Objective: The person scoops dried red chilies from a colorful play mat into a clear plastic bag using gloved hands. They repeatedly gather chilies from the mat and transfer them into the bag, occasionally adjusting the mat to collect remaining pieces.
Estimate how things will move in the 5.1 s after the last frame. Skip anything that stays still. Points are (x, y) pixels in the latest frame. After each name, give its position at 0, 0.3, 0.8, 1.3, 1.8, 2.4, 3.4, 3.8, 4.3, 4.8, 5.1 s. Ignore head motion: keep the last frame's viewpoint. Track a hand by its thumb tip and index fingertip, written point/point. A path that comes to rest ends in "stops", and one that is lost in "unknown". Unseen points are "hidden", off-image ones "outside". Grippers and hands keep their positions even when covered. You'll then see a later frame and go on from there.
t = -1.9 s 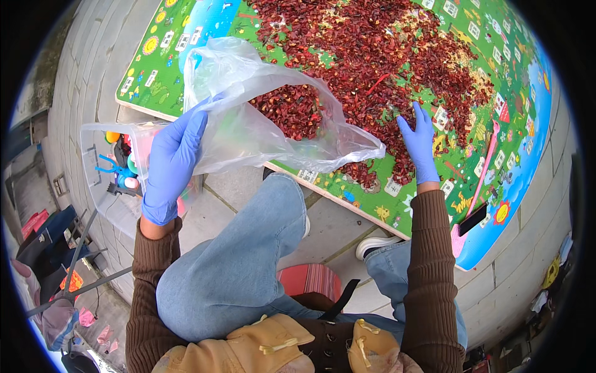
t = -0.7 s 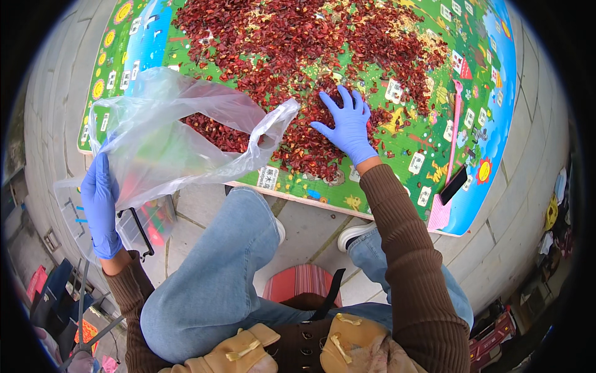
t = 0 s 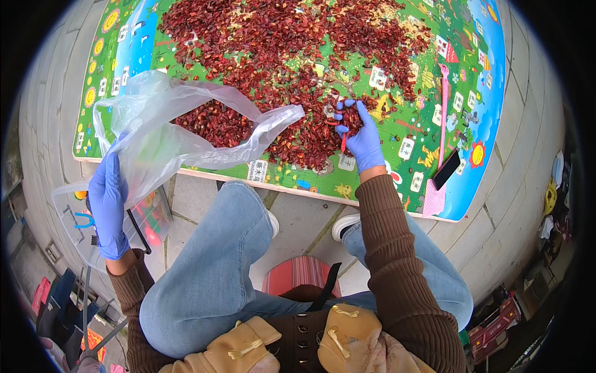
clear plastic bag: (182, 129) (181, 125) (196, 95) (181, 90) (193, 104) (191, 110) (196, 116) (194, 117) (195, 116) (196, 120) (194, 122)
dried red chilies: (349, 119) (349, 124) (363, 118) (198, 107) (318, 106) (308, 126) (349, 124) (346, 126) (347, 119) (313, 121) (325, 132)
left hand: (113, 160)/(118, 145) (118, 145)/(120, 132) (209, 163)/(218, 139) (200, 182)/(225, 166) (194, 174)/(228, 148) (204, 191)/(221, 163) (202, 193)/(235, 172) (201, 193)/(237, 174) (205, 194)/(240, 176) (201, 193)/(238, 172) (198, 192)/(234, 169)
right hand: (361, 101)/(346, 100) (370, 110)/(346, 98) (385, 103)/(358, 91) (173, 89)/(164, 99) (361, 127)/(383, 109) (285, 171)/(282, 147) (373, 112)/(349, 100) (373, 114)/(343, 101) (370, 102)/(344, 90) (318, 128)/(315, 124) (334, 143)/(334, 139)

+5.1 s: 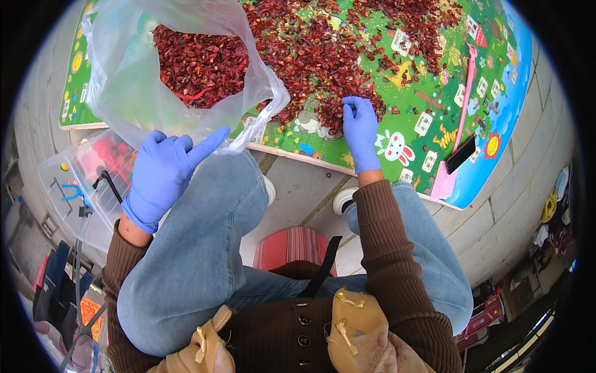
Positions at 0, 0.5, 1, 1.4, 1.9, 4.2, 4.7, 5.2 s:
clear plastic bag: (179, 73) (182, 71) (182, 70) (184, 87) (181, 83) (175, 58) stops
dried red chilies: (335, 93) (332, 87) (332, 85) (330, 82) (333, 83) (319, 74) (319, 80) (303, 82)
left hand: (181, 155)/(224, 128) (179, 154)/(219, 124) (180, 153)/(219, 123) (177, 152)/(219, 121) (181, 149)/(214, 120) (176, 147)/(197, 111) stops
right hand: (345, 106)/(345, 102) (323, 106)/(324, 101) (320, 105)/(325, 101) (321, 102)/(327, 97) (323, 98)/(329, 101) (370, 117)/(391, 106) (317, 76)/(345, 51) (283, 106)/(284, 93)

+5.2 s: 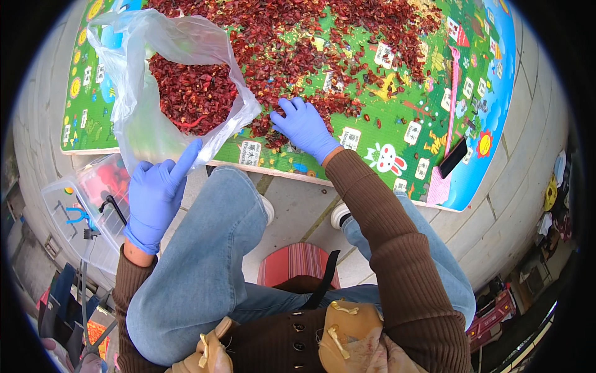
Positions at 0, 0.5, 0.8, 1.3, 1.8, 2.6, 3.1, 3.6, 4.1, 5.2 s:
clear plastic bag: (172, 89) (185, 89) (180, 92) (172, 93) (172, 95) (146, 99) (155, 92) (165, 92) stops
dried red chilies: (293, 103) (342, 101) (310, 48) (280, 43) (297, 94) (274, 72) (274, 72) (291, 120) (336, 113) (330, 110)
left hand: (178, 174)/(197, 139) (181, 172)/(200, 137) (182, 169)/(199, 136) (184, 165)/(189, 132) (163, 158)/(162, 125) (151, 149)/(108, 116) (168, 155)/(130, 113) (163, 155)/(130, 119) (153, 155)/(121, 124) (148, 158)/(114, 126)
right hand: (276, 128)/(276, 116) (346, 77)/(338, 78) (310, 16)/(290, 23) (203, 58)/(200, 58) (265, 123)/(266, 116) (303, 180)/(300, 171) (285, 122)/(300, 87) (284, 140)/(282, 126) (353, 97)/(336, 90) (351, 95)/(326, 82)

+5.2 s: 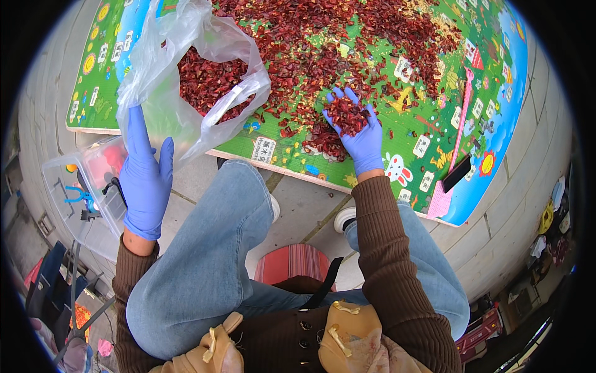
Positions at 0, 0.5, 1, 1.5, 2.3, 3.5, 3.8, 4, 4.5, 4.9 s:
clear plastic bag: (191, 79) (187, 82) (180, 78) (181, 68) (185, 78) (187, 78) (188, 78) stops
dried red chilies: (347, 116) (283, 35) (324, 69) (300, 68) (328, 95) (354, 113) (388, 116) (390, 117) (369, 119) (368, 119)
right hand: (368, 104)/(346, 88) (300, 1)/(252, 11) (368, 66)/(383, 60) (260, 91)/(257, 64) (318, 82)/(316, 65) (356, 100)/(356, 99) (402, 102)/(394, 100) (403, 104)/(395, 102) (389, 109)/(370, 89) (387, 109)/(366, 89)

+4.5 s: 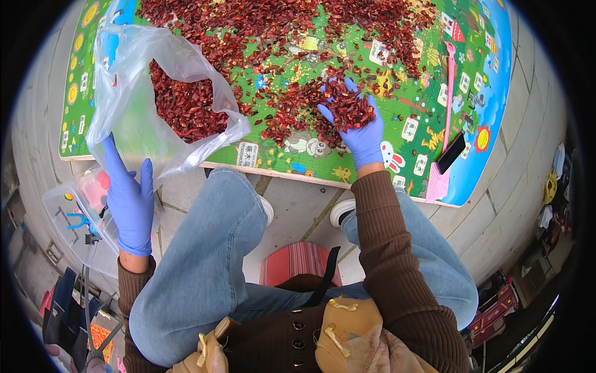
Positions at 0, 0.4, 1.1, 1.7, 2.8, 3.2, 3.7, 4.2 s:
clear plastic bag: (163, 101) (164, 100) (151, 102) (137, 108) (151, 106) stops
dried red chilies: (350, 108) (348, 109) (219, 79) (199, 103) (318, 104) (307, 118) (310, 125) (336, 116)
left hand: (144, 165)/(108, 136) (144, 166)/(108, 136) (155, 155)/(107, 126) (154, 157)/(105, 128) (137, 161)/(100, 138) (139, 164)/(101, 138) stops
right hand: (369, 96)/(346, 78) (366, 96)/(341, 79) (230, 42)/(198, 51) (185, 90)/(186, 84) (336, 100)/(358, 77) (269, 146)/(264, 117) (302, 132)/(298, 122) (358, 105)/(336, 95)

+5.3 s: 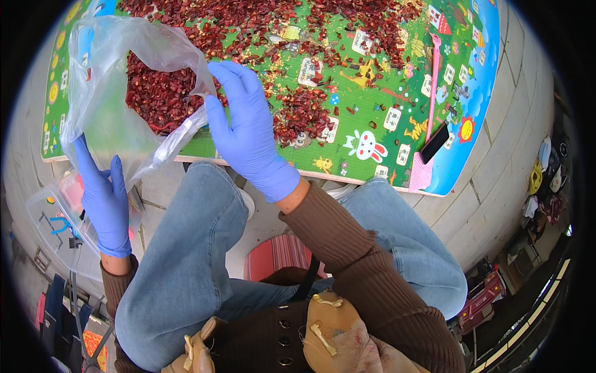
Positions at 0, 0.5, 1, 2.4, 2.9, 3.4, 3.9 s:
dried red chilies: (300, 112) (300, 112) (283, 113) (338, 101) (164, 79) (278, 104) (284, 125)
right hand: (214, 108)/(221, 74) (307, 107)/(326, 90) (284, 127)/(296, 105) (359, 87)/(335, 72) (170, 51)/(158, 58) (291, 98)/(307, 74) (295, 137)/(288, 127)

